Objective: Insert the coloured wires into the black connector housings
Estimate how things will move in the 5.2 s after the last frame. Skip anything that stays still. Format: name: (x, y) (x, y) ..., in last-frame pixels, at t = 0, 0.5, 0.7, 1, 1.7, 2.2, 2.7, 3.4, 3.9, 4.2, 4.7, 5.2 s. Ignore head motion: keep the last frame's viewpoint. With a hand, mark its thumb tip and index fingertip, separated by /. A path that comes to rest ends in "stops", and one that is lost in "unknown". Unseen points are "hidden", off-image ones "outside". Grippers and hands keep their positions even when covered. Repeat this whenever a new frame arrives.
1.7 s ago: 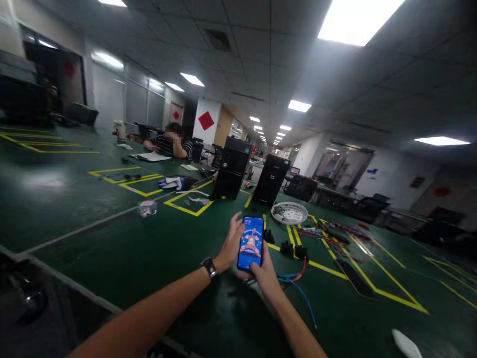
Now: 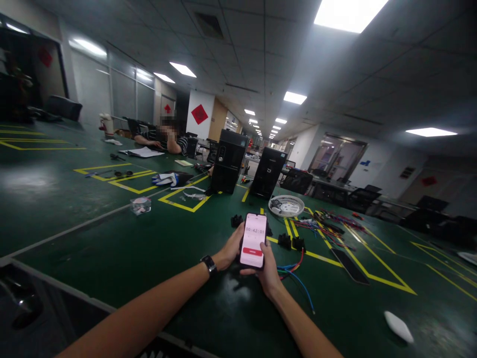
smartphone: (253, 241) (245, 237) (240, 232) (222, 221) (206, 225) (202, 227) stops
black connector housing: (236, 221) (236, 221) (236, 221) (236, 221) (236, 221) (236, 221) (242, 223) (247, 236) (250, 234) (253, 237) stops
yellow-green wire: hidden hidden hidden hidden hidden hidden hidden (318, 265) (272, 242) (272, 242) (270, 241) (263, 247)
green wire: hidden (287, 262) (287, 262) (287, 262) (312, 280) (337, 292) (330, 287) stops
blue wire: hidden hidden hidden hidden (310, 276) (335, 290) (333, 286) stops
long blue wire: (303, 285) (303, 285) (303, 285) (303, 285) (327, 302) (355, 317) (364, 315) stops
red wire: (296, 266) (296, 266) (296, 266) (296, 266) (324, 284) (352, 303) stops
left hand: (245, 225)/(252, 222) (238, 223)/(250, 232) (232, 219)/(245, 225) (221, 205)/(225, 210) (209, 206)/(207, 211) (210, 206)/(203, 194) (248, 229)/(243, 223) (258, 247)/(250, 226) (255, 239)/(254, 225) (255, 239)/(257, 227) (257, 239)/(258, 229) (260, 236)/(258, 231)
right hand: (260, 243)/(259, 235) (255, 244)/(259, 232) (252, 246)/(258, 230) (248, 273)/(252, 237) (273, 268)/(265, 260) (300, 267)/(292, 259) (307, 269)/(301, 267) (302, 247)/(297, 242) (270, 244)/(266, 236) (266, 247)/(262, 238) (266, 247)/(262, 238) (261, 251)/(257, 241)

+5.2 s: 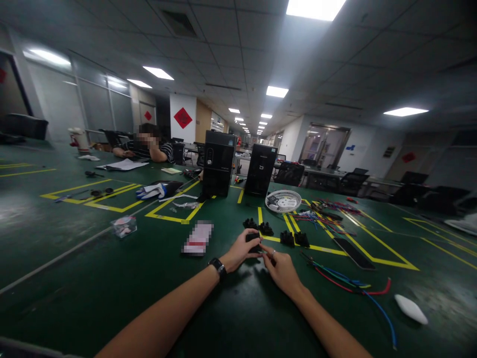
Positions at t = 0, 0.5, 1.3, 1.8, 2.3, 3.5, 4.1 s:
black connector housing: (253, 243) (248, 239) (227, 224) (233, 230) hidden (239, 232) (239, 232)
black connector housing: (250, 225) (250, 225) (250, 225) (250, 225) (253, 226) (263, 250) (265, 250)
yellow-green wire: (265, 253) (259, 255) (255, 266) (263, 284) stops
green wire: (334, 277) (334, 277) (334, 277) (339, 280) (339, 281) (312, 283) (313, 282)
left hand: (260, 239)/(257, 233) (259, 239)/(254, 234) (221, 220)/(227, 215) (232, 214)/(235, 217) (257, 230)/(252, 222) (272, 263)/(268, 240) (270, 257)/(275, 247)
right hand: (264, 255)/(258, 245) (261, 257)/(258, 250) (260, 266)/(254, 272) (294, 250)/(292, 248) (305, 250)/(302, 252) (274, 249)/(274, 249) (272, 250)/(274, 257)

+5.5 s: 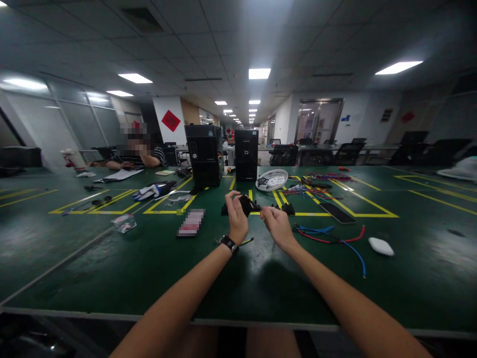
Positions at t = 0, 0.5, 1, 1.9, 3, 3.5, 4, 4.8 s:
black connector housing: (255, 206) (255, 206) (255, 206) (248, 212) (253, 221) (241, 213) (208, 206) (245, 210)
black connector housing: (274, 210) (274, 210) (274, 210) (274, 210) (274, 210) (274, 210) (274, 210) (262, 208)
green wire: (283, 234) (283, 242) (261, 253) stops
blue wire: (315, 230) (315, 230) (326, 229) (306, 230) (297, 229) (297, 232) (307, 232) (249, 239)
right hand: (261, 209)/(259, 220) (242, 237)/(245, 241) (299, 221)/(296, 220) (261, 211)/(258, 208) (256, 218)/(257, 222) (252, 220)/(250, 218) (267, 206)/(264, 202) (262, 215)/(258, 202)

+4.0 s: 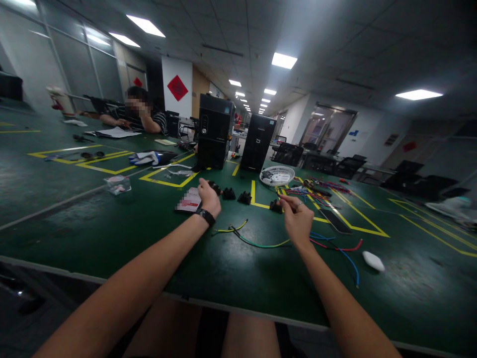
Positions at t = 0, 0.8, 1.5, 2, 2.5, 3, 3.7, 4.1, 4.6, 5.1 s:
black connector housing: (213, 188) (250, 200) hidden hidden hidden hidden hidden hidden hidden (253, 202)
black connector housing: (276, 206) (265, 202) (259, 200) (251, 202) (249, 204) (248, 204) (248, 206) (251, 205) (253, 205) (248, 201)
blue wire: (317, 236) (236, 228) stops
long blue wire: (348, 258) (348, 258) (337, 254) (330, 252) (309, 252) (275, 258) (265, 216) (262, 215) (286, 231) (240, 222)
left hand: (202, 181)/(212, 183) (255, 207)/(255, 197) (246, 191)/(251, 195) (244, 195)/(248, 193) (242, 200)/(245, 195) (241, 196)/(243, 194) (243, 198)/(245, 193) (248, 203)/(253, 197) (250, 200)/(254, 201) unknown
right hand: (280, 202)/(276, 197) (265, 209)/(263, 196) (264, 210)/(259, 188) (302, 231)/(297, 228) (287, 204)/(282, 202) (260, 198)/(256, 199) (258, 203)/(256, 204) (258, 206)/(256, 207) (256, 212)/(252, 211) (245, 214)/(239, 212)

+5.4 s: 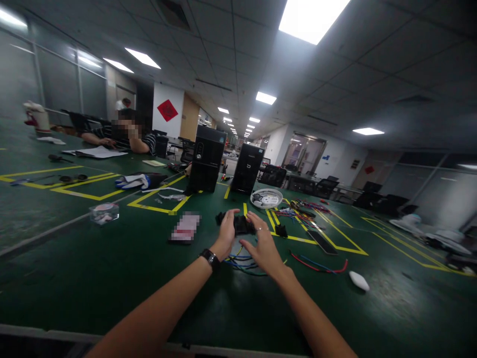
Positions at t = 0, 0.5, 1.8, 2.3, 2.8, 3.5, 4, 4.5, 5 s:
black connector housing: (242, 225) (254, 230) (263, 233) stops
black connector housing: (281, 231) (265, 232) (247, 237) (246, 234) (247, 235) (251, 237) (250, 236) (249, 235) (240, 220)
black wire: (315, 264) (315, 264) (306, 256) (268, 230) (259, 234) (259, 241) (258, 240) (256, 238) (256, 231)
left hand: (233, 210)/(240, 212) (256, 232)/(257, 227) (240, 221)/(249, 223) (240, 222)/(248, 224) (242, 223)/(249, 225) (254, 232)/(255, 227) (251, 227)/(253, 225) (251, 229)/(252, 227) (231, 211)/(234, 208)
right hand: (243, 240)/(244, 218) (266, 236)/(264, 223) (305, 256)/(302, 257) (268, 229)/(264, 230) (262, 231)/(255, 226) (261, 239)/(254, 233) (258, 237)/(253, 229) (256, 239)/(250, 229) (263, 233)/(256, 231)

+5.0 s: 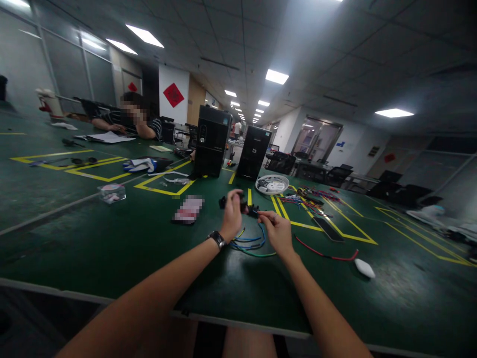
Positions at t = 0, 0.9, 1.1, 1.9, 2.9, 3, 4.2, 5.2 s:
black connector housing: (223, 203) (223, 203) (223, 203) (229, 200) (242, 206) (245, 210) (255, 218) (222, 195)
black connector housing: (241, 203) (255, 217) (258, 222) (282, 223) (286, 222) stops
black wire: (258, 215) (252, 241) stops
red wire: (327, 256) (327, 256) (327, 256) (327, 256) (315, 239) (290, 227) (294, 242) (290, 237)
left hand: (232, 193)/(236, 191) (253, 207)/(259, 211) (256, 209)/(262, 214) (234, 205)/(235, 196) (249, 213)/(245, 201) (254, 218)/(249, 202) (257, 227)/(262, 208) (215, 187)/(218, 183)
right hand: (264, 217)/(258, 214) (264, 223)/(257, 209) (266, 224)/(258, 212) (282, 226)/(283, 215) (289, 212)/(283, 208) (275, 214)/(270, 209) (264, 220)/(259, 218) (261, 216)/(255, 219)

